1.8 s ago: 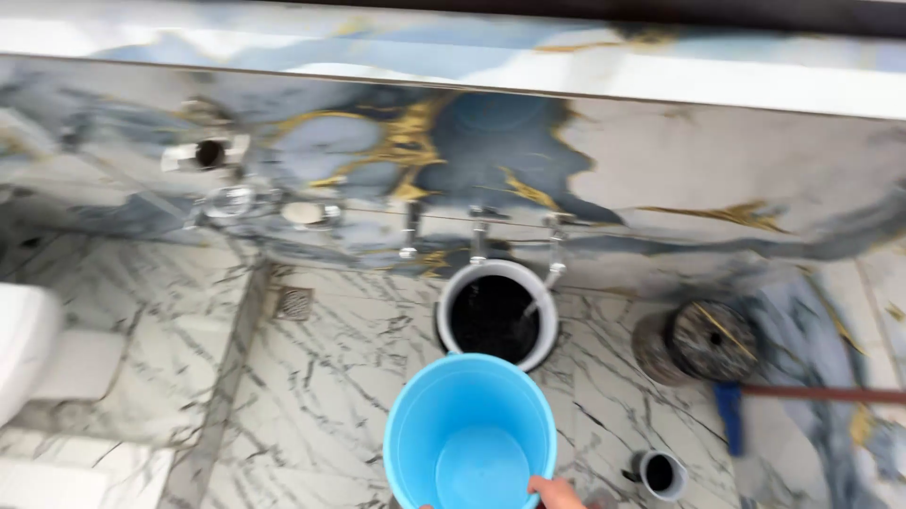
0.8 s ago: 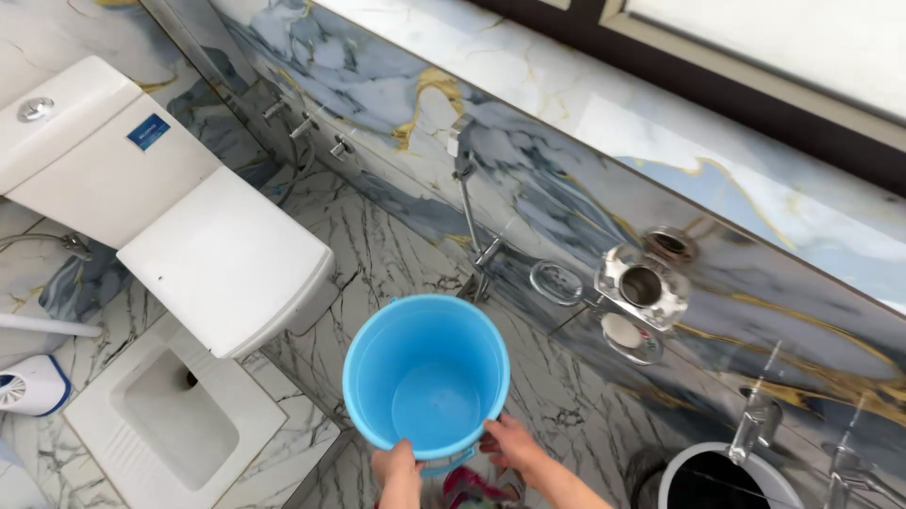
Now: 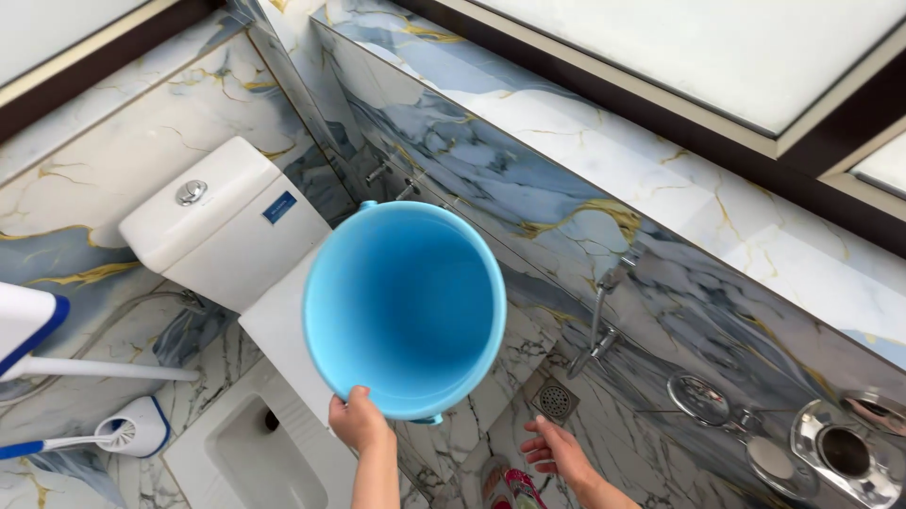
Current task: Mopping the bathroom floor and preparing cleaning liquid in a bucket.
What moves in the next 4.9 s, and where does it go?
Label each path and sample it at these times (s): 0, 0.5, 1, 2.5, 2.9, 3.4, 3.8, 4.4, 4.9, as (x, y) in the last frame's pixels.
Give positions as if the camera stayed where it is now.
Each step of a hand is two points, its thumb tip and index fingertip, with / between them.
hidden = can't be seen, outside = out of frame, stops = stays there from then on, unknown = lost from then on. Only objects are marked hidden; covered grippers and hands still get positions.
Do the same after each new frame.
blue plastic bucket: (405, 311) (294, 248) hidden hidden hidden hidden hidden hidden hidden
left hand: (364, 391)/(363, 391) (336, 338)/(319, 350) (562, 332)/(544, 337) outside outside unknown
right hand: (547, 414)/(528, 428) (593, 385)/(583, 382) (712, 470)/(702, 463) outside outside outside outside outside outside

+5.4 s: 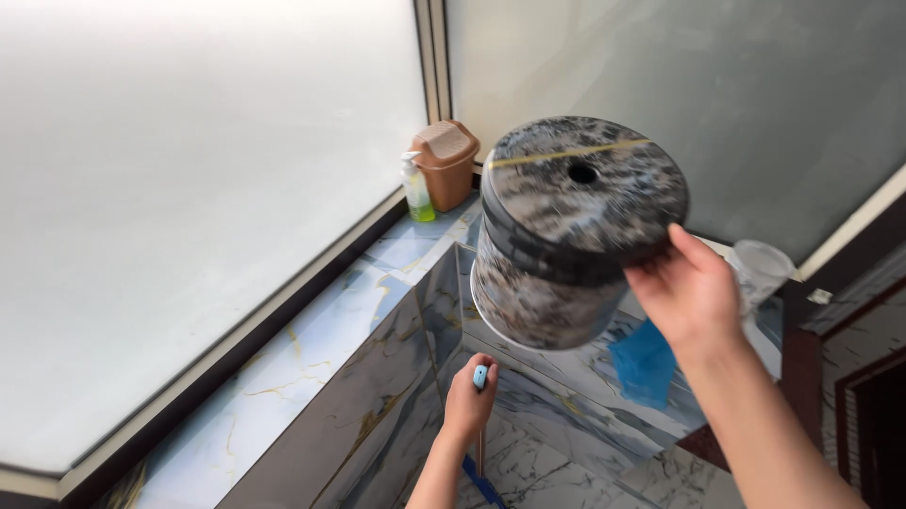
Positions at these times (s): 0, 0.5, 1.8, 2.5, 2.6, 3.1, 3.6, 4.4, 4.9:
round marbled plastic stool: (573, 229) (519, 174) (484, 169) stops
long-handled floor brush with blue head: (480, 441) (473, 447) (446, 450) (286, 441) stops
black mug with white rim: (558, 491) (558, 491) (558, 491) (558, 491) (558, 491) (558, 491) (558, 491) (558, 491) outside
left hand: (496, 366)/(492, 366) (473, 384)/(474, 383) (449, 432)/(427, 410) outside outside outside outside outside outside
right hand: (676, 227)/(655, 213) (576, 144)/(565, 142) (426, 438)/(439, 423) (302, 430)/(317, 412) (295, 454)/(311, 429) (333, 493)/(333, 462) (533, 487)/(534, 480) (542, 475)/(542, 482) outside

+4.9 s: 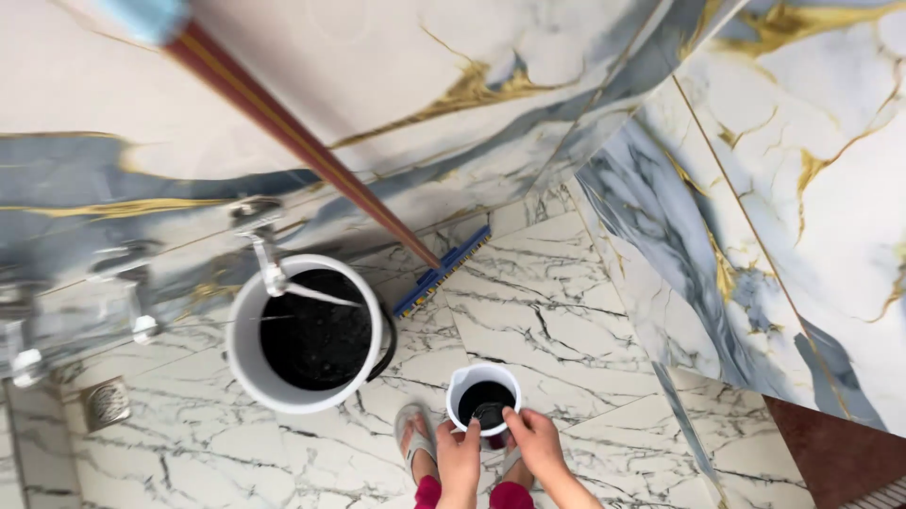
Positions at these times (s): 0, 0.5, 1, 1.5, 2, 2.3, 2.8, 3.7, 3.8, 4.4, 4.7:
black mug with white rim: (484, 402) (351, 346) (384, 316) (333, 363) (495, 305) (605, 316) (679, 494) outside outside outside outside
left hand: (478, 421)/(462, 418) (306, 430)/(327, 425) (200, 462)/(219, 457) (217, 419)/(234, 413) (381, 360)/(405, 362) (431, 398)/(448, 399) (468, 415)/(476, 418) outside outside outside (239, 434)/(259, 439)
right hand: (510, 410)/(509, 429) (299, 377)/(319, 361) (335, 330)/(340, 327) (307, 374)/(309, 368) (492, 305)/(498, 318) (635, 317)/(632, 337) outside outside outside outside outside

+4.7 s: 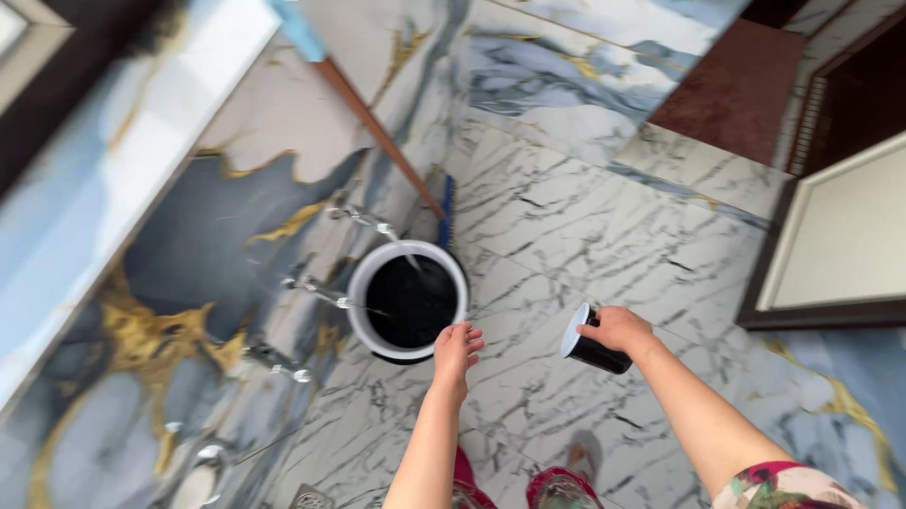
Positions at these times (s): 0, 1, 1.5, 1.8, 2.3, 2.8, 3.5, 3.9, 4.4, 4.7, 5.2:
black mug with white rim: (595, 341) (436, 303) (420, 340) (432, 325) (607, 323) (763, 441) (885, 453) outside outside outside outside
left hand: (463, 325)/(470, 327) (404, 352)/(411, 353) (403, 377)/(403, 378) unknown
right hand: (578, 330)/(598, 322) (438, 319)/(439, 315) (432, 337)/(436, 331) (455, 330)/(455, 327) (620, 349)/(617, 347) (785, 435)/(770, 453) outside/(904, 472) outside outside outside outside

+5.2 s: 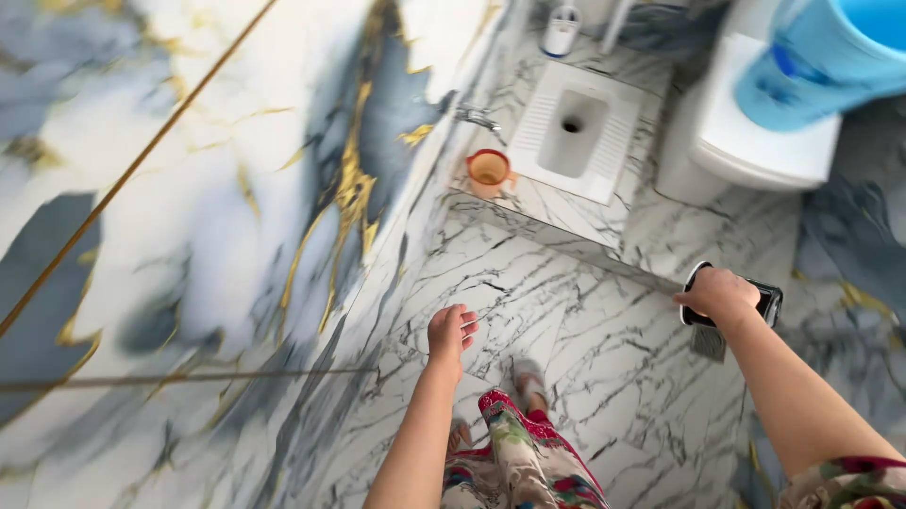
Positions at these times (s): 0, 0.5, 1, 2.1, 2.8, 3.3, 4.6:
black mug with white rim: (729, 300) outside outside outside (530, 459) (545, 446) outside
left hand: (461, 306)/(465, 307) (594, 414)/(592, 415) (608, 449)/(605, 454) (578, 438)/(575, 442) (499, 463)/(498, 463) (454, 488)/(456, 486) (686, 411)/(680, 416)
right hand: (673, 296)/(701, 292) outside outside outside (541, 488)/(551, 484) (556, 469)/(554, 468) outside

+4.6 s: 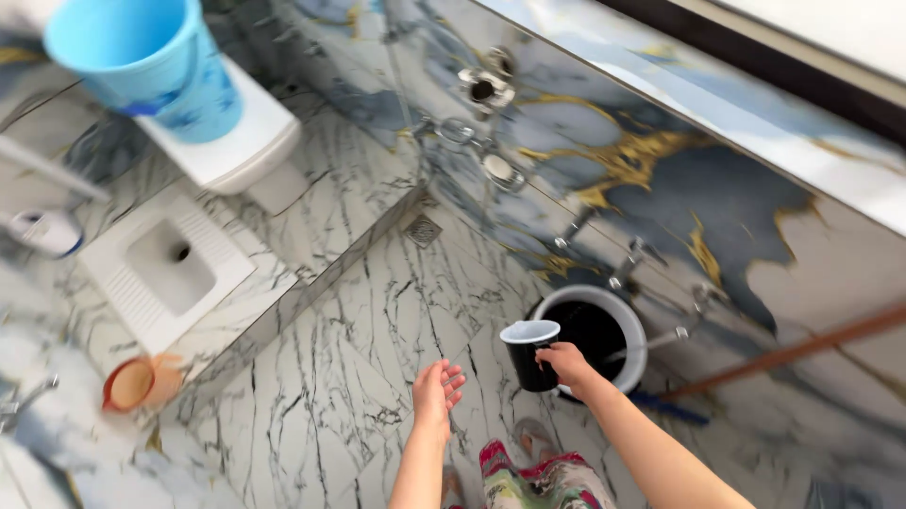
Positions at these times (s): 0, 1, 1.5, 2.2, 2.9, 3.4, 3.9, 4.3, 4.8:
black mug with white rim: (532, 353) outside outside (828, 152) (824, 128) (824, 128) (824, 128) (824, 128) hidden
left hand: (438, 364)/(446, 362) (547, 405)/(551, 407) (634, 365)/(642, 371) (668, 243)/(676, 250) (834, 412)/(832, 425) outside outside outside outside
right hand: (539, 352)/(538, 359) outside outside (844, 202)/(833, 204) outside outside outside outside outside

